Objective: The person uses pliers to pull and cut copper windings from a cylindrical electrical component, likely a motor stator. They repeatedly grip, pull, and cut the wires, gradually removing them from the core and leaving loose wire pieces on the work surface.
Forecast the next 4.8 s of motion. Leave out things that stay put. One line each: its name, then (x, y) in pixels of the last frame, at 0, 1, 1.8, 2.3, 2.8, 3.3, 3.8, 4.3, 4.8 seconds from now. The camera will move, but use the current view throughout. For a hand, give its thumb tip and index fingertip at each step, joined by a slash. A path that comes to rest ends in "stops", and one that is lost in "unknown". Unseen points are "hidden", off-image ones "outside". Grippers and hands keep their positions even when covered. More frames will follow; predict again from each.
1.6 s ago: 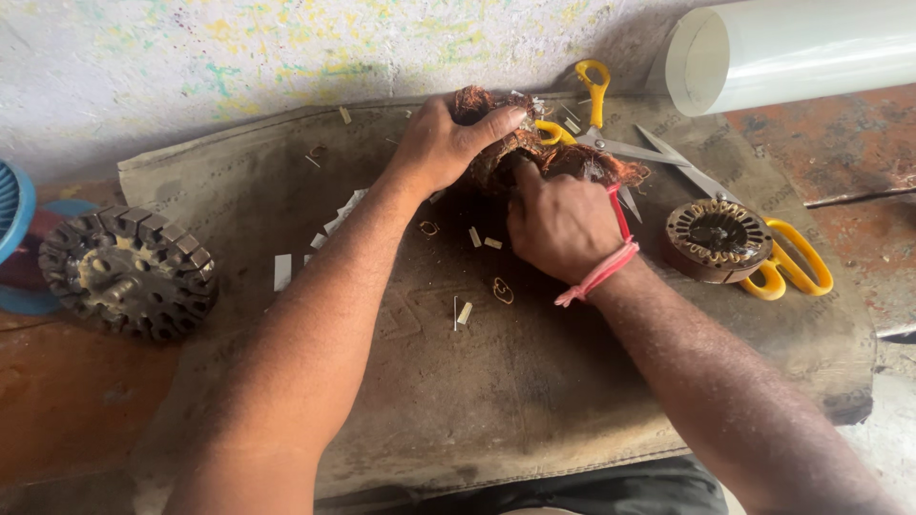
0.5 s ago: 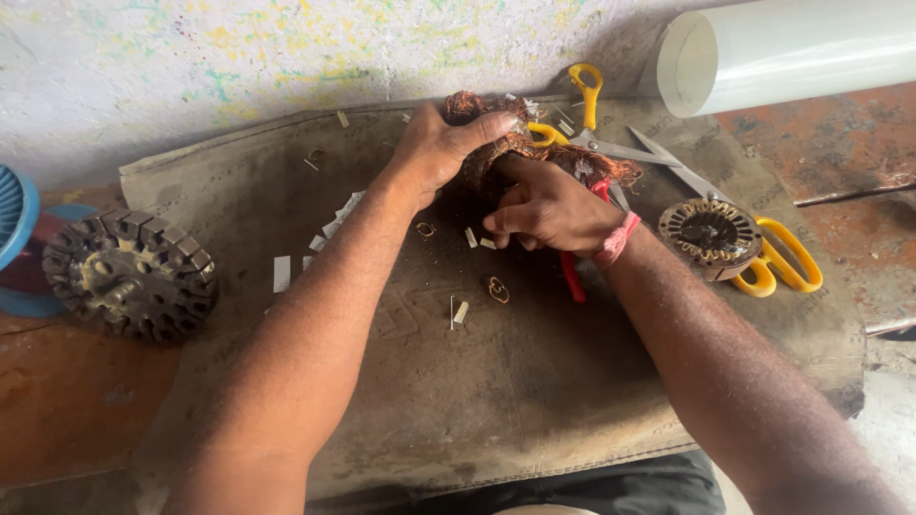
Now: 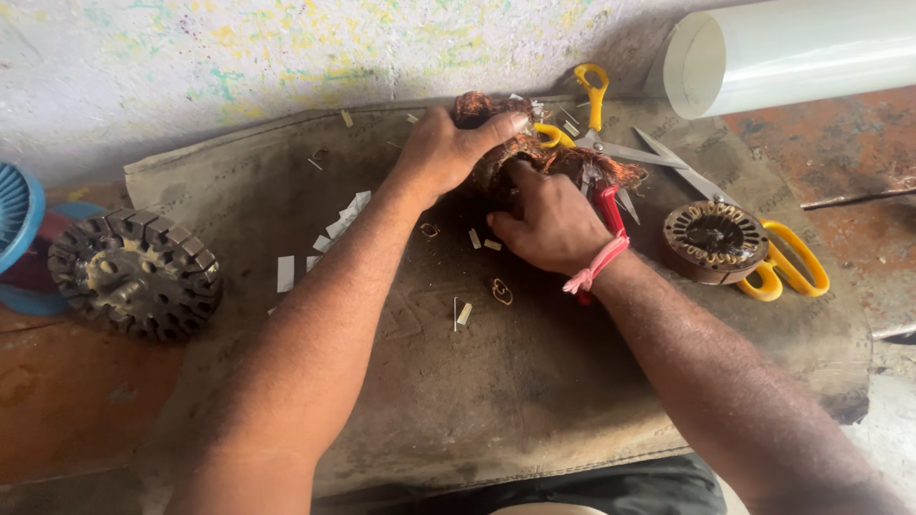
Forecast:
red-handled cutting pliers: (604, 215) (604, 215) (604, 215) (571, 216) (597, 287) (546, 252) (595, 180) (587, 220) (544, 248)
left hand: (516, 126)/(481, 153) (500, 114)/(455, 110) (498, 116)/(487, 123) (496, 113)/(484, 130) (505, 120)/(488, 102) (508, 127)/(489, 106) (496, 116)/(486, 103) (497, 120)/(485, 110) (501, 121)/(487, 112)
right hand: (498, 219)/(514, 188) (491, 218)/(487, 177) (491, 214)/(486, 169) (551, 264)/(589, 233) (659, 290)/(629, 275) (578, 255)/(575, 247) (635, 201)/(635, 181) (604, 232)/(611, 215) (626, 239)/(597, 195)

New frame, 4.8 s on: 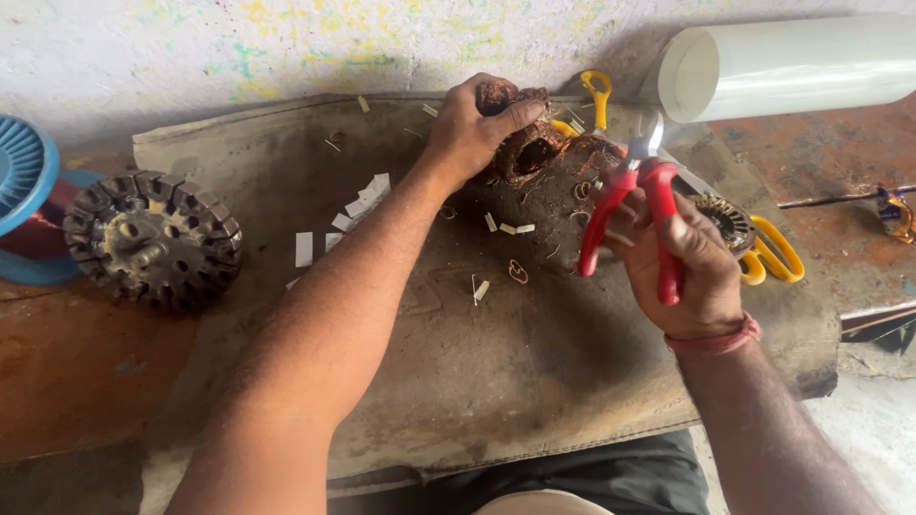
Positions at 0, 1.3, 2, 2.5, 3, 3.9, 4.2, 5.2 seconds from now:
red-handled cutting pliers: (635, 197) (568, 179) (564, 188) (564, 186) (555, 174) (614, 218) (610, 229) (602, 253)
left hand: (536, 113)/(516, 107) (550, 123)/(519, 111) (537, 105)/(520, 91) (531, 109)/(513, 101) (546, 113)/(527, 107) (544, 116)/(522, 107) (538, 107)/(517, 106) (522, 91)/(505, 95)
right hand: (663, 214)/(636, 176) (566, 233)/(593, 213) (543, 203)/(548, 193) (564, 211)/(556, 199) (553, 213)/(578, 189) (591, 244)/(612, 252) (617, 261)/(622, 247) (526, 179)/(535, 139)

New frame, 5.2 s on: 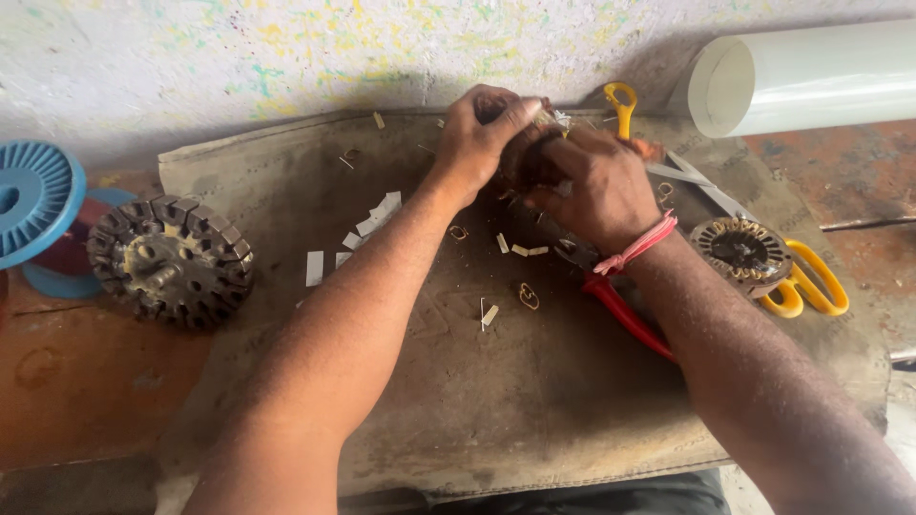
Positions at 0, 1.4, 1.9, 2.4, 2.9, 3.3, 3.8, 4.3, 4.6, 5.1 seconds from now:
left hand: (531, 108)/(517, 111) (534, 114)/(525, 115) (535, 116)/(527, 113) (536, 106)/(518, 112) (542, 110)/(533, 116) (541, 116)/(533, 115) (545, 120)/(531, 116) (544, 129)/(529, 107) (543, 138)/(529, 90) (542, 137)/(528, 90)
right hand: (535, 199)/(544, 158) (600, 134)/(604, 128) (580, 139)/(594, 127) (565, 168)/(584, 164) (604, 112)/(599, 117) (597, 115)/(611, 110) (547, 175)/(558, 118) (573, 153)/(564, 128) (582, 146)/(577, 133) (579, 148)/(577, 135)

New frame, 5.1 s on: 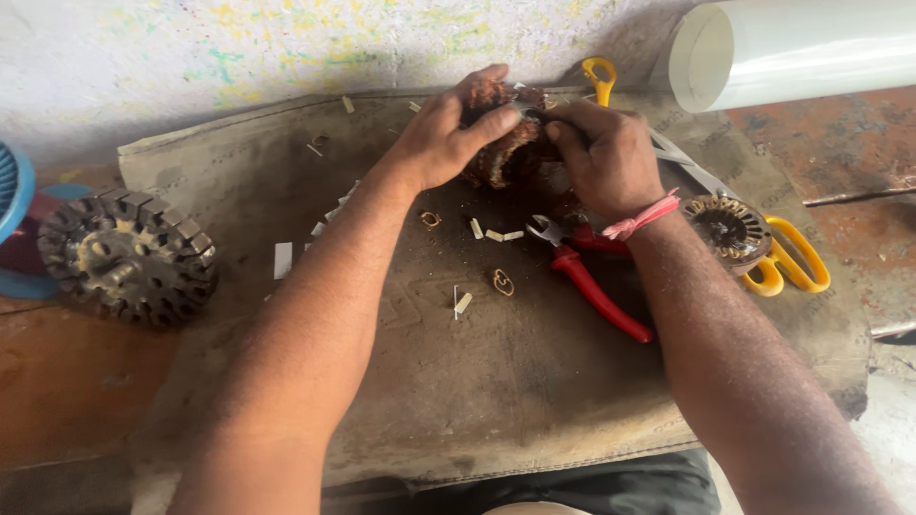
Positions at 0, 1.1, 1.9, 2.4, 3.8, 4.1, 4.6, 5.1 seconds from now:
red-handled cutting pliers: (591, 266) (591, 266) (591, 266) (591, 266) (591, 266) (602, 264) (601, 261) (581, 184)
left hand: (510, 117)/(500, 67) (513, 111)/(524, 101) (510, 111)/(519, 99) (513, 113)/(518, 105) (510, 115)/(517, 109) (509, 113)/(514, 108) (515, 126)/(503, 122) (517, 124)/(504, 110)
right hand: (552, 127)/(550, 114) (556, 126)/(554, 117) (554, 126)/(553, 117) (554, 129)/(556, 118) (570, 279)/(611, 257) (586, 291)/(615, 265) (602, 293)/(620, 265) (571, 224)/(598, 212)

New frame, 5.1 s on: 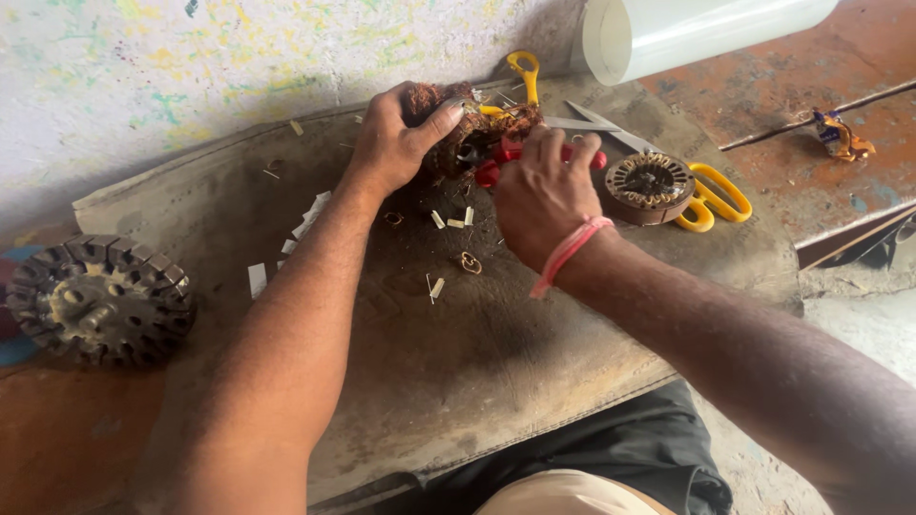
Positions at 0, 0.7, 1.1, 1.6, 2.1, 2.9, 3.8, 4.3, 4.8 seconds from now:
red-handled cutting pliers: (518, 162) (499, 161) (483, 170) (501, 189) (549, 186) (513, 175) (503, 188) (554, 199) (547, 243)
left hand: (453, 117)/(441, 110) (453, 109)/(443, 105) (465, 104)/(411, 93) (455, 99)/(442, 117) (448, 97)/(434, 115) (456, 100)/(438, 115) (447, 93)/(436, 112) (453, 99)/(435, 113) (451, 92)/(432, 116)
right hand: (515, 196)/(537, 182) (492, 208)/(513, 181) (487, 204)/(499, 173) (481, 194)/(484, 191) (541, 225)/(562, 222) (518, 209)/(529, 190) (484, 178)/(489, 185) (532, 214)/(544, 217) (538, 275)/(551, 248)

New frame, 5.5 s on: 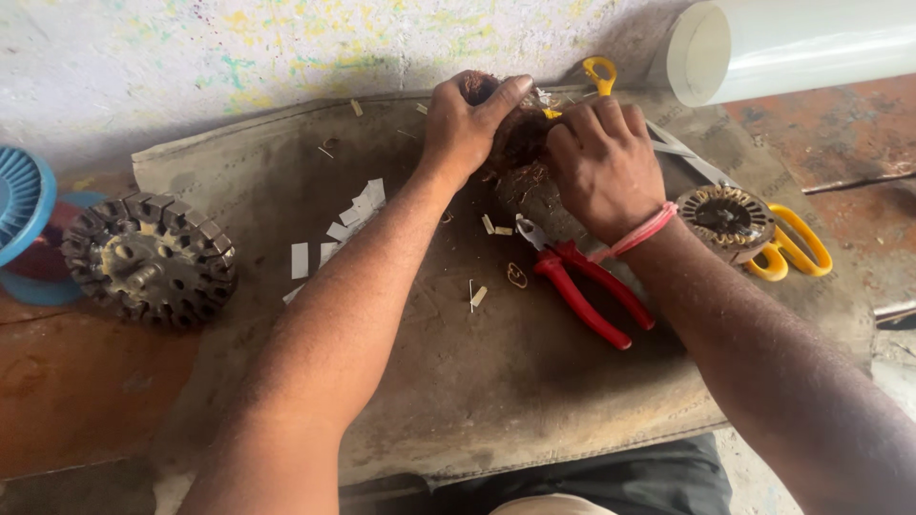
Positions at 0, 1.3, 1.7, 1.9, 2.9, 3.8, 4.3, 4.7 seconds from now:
left hand: (521, 86)/(495, 119) (523, 90)/(505, 113) (528, 94)/(507, 111) (529, 94)/(507, 108) (524, 103)/(517, 116) (520, 103)/(516, 100) stops
right hand: (556, 156)/(563, 146) (536, 184)/(528, 158) (539, 174)/(528, 160) (538, 172)/(533, 154) (539, 177)/(531, 158) (540, 192)/(511, 145) (545, 188)/(519, 152) (538, 200)/(519, 154)

